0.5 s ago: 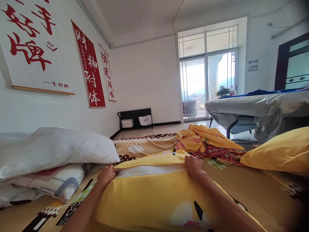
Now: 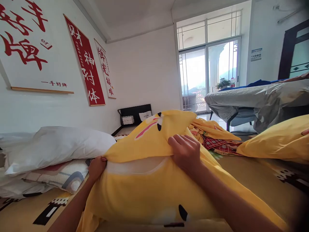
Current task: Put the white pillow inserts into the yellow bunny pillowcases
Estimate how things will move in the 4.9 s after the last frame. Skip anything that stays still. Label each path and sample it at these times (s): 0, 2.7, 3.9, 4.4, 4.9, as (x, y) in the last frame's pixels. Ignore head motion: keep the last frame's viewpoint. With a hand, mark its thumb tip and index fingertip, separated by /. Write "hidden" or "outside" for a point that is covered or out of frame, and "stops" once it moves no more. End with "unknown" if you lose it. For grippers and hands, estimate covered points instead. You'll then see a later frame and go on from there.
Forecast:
yellow bunny pillowcase with white insert: (154, 169) (155, 157) (145, 160) (148, 163) (152, 163)
right hand: (174, 142)/(170, 148) (196, 116)/(195, 122) (208, 114)/(209, 125) (234, 110)/(209, 124) unknown

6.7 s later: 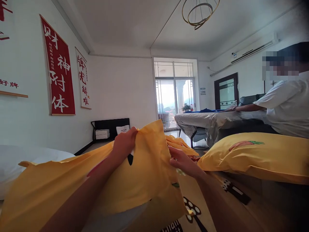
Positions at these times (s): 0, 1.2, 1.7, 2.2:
yellow bunny pillowcase with white insert: (106, 184) (111, 188) (111, 191) (116, 196)
left hand: (136, 132)/(135, 138) (152, 140)/(150, 148) (167, 148)/(158, 155) (159, 148)/(148, 159)

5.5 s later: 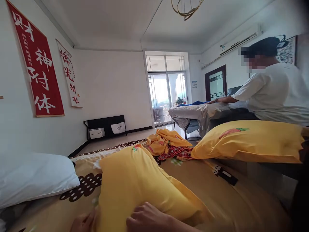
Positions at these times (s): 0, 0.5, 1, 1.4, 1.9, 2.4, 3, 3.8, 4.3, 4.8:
yellow bunny pillowcase with white insert: (138, 187) (137, 194) (136, 194) (133, 193) (131, 195) (130, 195) (124, 201) (118, 204) (119, 203) (120, 203)
right hand: (128, 226)/(133, 222) (178, 210)/(172, 194) (172, 196)/(173, 194) (154, 214)/(158, 207) (142, 198)/(145, 205) (141, 189)/(143, 193) (139, 203)/(149, 209) (148, 188)/(154, 198) outside (159, 215)/(171, 229)

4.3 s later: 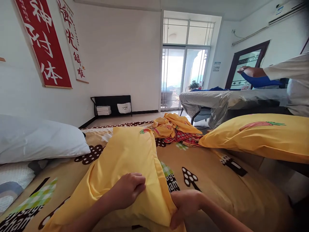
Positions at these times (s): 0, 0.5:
left hand: (144, 185)/(136, 192) (145, 168)/(141, 175)
right hand: outside/(174, 224) (171, 195)/(180, 206)

